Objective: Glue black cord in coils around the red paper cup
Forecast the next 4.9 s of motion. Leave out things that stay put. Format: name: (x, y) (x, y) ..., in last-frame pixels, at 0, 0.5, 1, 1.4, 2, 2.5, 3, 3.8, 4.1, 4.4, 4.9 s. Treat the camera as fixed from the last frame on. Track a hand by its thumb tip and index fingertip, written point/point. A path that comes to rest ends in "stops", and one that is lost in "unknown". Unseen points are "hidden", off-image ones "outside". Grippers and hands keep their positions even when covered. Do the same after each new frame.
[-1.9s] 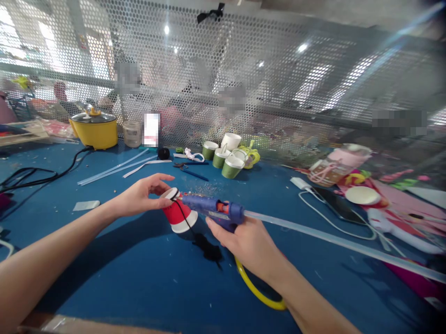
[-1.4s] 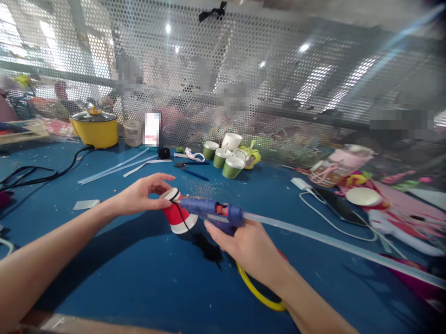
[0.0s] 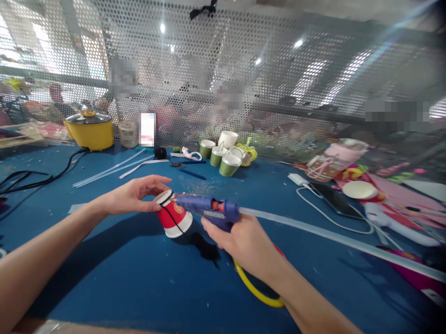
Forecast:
red paper cup: (174, 215) (174, 215) (173, 216) (173, 216) (173, 217) (174, 215) (174, 216) (174, 217) (172, 215) (168, 215) (164, 218)
blue hot glue gun: (213, 209) (210, 212) (214, 205) (213, 204) (212, 206) (209, 212) (212, 210) (212, 202) (217, 192) (216, 184) (198, 193)
right hand: (206, 219)/(207, 233) (204, 222)/(208, 236) (207, 217)/(209, 229) (206, 213)/(208, 226) (205, 216)/(207, 229) (202, 223)/(210, 244) (204, 221)/(207, 236) (204, 211)/(208, 223) (208, 206)/(219, 217) (218, 189)/(219, 202) (203, 197)/(209, 201)

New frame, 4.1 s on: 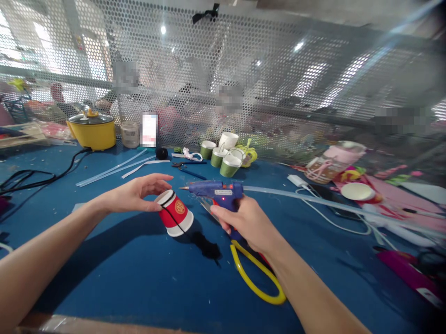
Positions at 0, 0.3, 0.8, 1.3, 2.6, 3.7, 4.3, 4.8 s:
red paper cup: (175, 214) (171, 214) (167, 217) (168, 226) (179, 247) (183, 253) (178, 249) (178, 248)
blue hot glue gun: (220, 192) (218, 184) (201, 192) (217, 198) stops
black cord: (206, 247) (206, 247) (206, 247) (172, 213) (178, 224) (178, 229) (173, 225) (173, 225)
left hand: (161, 208)/(173, 179) (161, 206)/(172, 180) (161, 208)/(173, 183) (164, 217)/(177, 186) (168, 233)/(188, 202) (166, 238)/(190, 208) (179, 246)/(194, 212) (175, 247)/(197, 212)
right hand: (210, 205)/(220, 216) (219, 189)/(220, 202) (205, 197)/(210, 201) (177, 219)/(182, 227) (191, 216)/(192, 223) (191, 219)/(181, 221) stops

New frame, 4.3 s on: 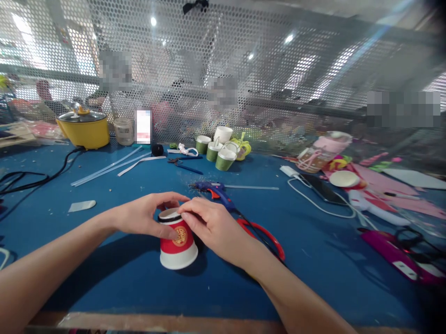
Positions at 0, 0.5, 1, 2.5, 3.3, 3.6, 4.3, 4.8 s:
red paper cup: (178, 240) (177, 240) (176, 241) (179, 211) (176, 207) stops
blue hot glue gun: (215, 189) (215, 189) (215, 189) (212, 189) (217, 177) (216, 190) (213, 202) (214, 199)
black cord: (171, 219) (172, 219) (177, 220) (196, 250) stops
left hand: (178, 238)/(191, 205) (175, 239)/(194, 204) (176, 226)/(187, 196) (170, 207)/(183, 185) (165, 203)/(174, 180) (166, 200)/(173, 174) stops
right hand: (185, 212)/(176, 217) (188, 213)/(176, 214) (185, 216)/(175, 220) (218, 198)/(221, 201) (213, 184)/(217, 190) (205, 206)/(210, 217) (204, 211)/(207, 219) (205, 212)/(214, 224)

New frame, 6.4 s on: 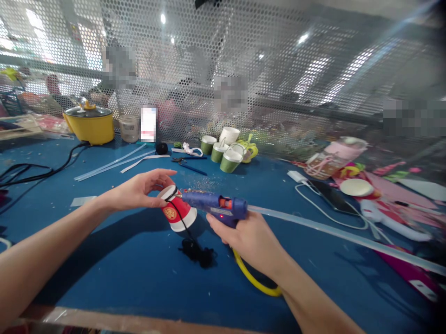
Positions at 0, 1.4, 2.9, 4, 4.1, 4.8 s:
blue hot glue gun: (221, 204) (220, 201) (221, 203) (222, 185) (224, 182) (220, 193)
right hand: (211, 215)/(214, 226) (210, 211)/(218, 227) (211, 215)/(219, 227) (213, 198)/(218, 202) (216, 192)/(221, 195) (182, 215)/(192, 209)

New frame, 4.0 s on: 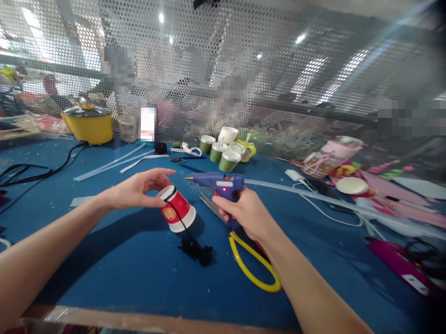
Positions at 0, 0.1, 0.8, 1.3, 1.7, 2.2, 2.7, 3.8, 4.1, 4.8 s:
red paper cup: (178, 210) (177, 210) (174, 213) (174, 219) (178, 223) (182, 230) (184, 235) (187, 235) (187, 226) (185, 230)
black cord: (197, 250) (197, 250) (197, 250) (195, 251) (187, 249) (179, 213) (178, 215) (181, 211) (181, 208) (181, 211)
left hand: (165, 204)/(175, 174) (165, 203)/(175, 174) (167, 205)/(177, 176) (167, 212)/(182, 181) (169, 217)/(184, 186) (170, 221)/(187, 190) (168, 226)/(189, 191) (169, 223)/(189, 192) (175, 221)/(188, 193) (185, 226)/(193, 195)
right hand: (212, 196)/(218, 201) (216, 191)/(220, 194) (182, 214)/(192, 208) (186, 208)/(193, 215) (189, 205)/(194, 212) (190, 205)/(194, 212) (190, 206)/(194, 213) (194, 200)/(195, 211) (195, 199)/(197, 208) (193, 203)/(195, 212)

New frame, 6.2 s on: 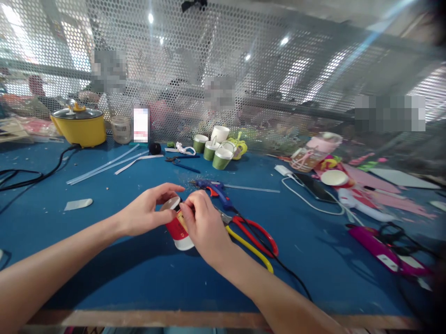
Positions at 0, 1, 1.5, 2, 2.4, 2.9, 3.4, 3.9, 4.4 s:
red paper cup: (179, 227) (168, 192) (180, 205) stops
blue hot glue gun: (216, 189) (216, 189) (212, 187) (217, 177) (217, 192) (214, 196) (212, 200) stops
black cord: (177, 205) (191, 232) stops
left hand: (177, 213)/(185, 193) (160, 190)/(166, 170) (169, 204)/(179, 180) (170, 199)/(175, 179) (169, 197)/(173, 177) stops
right hand: (185, 203)/(185, 212) (205, 209)/(201, 212) (219, 196)/(217, 194) (213, 186)/(219, 192) (206, 203)/(212, 213) (208, 205)/(211, 212) (209, 207)/(210, 213) (209, 210)/(204, 210) (210, 208)/(208, 213)

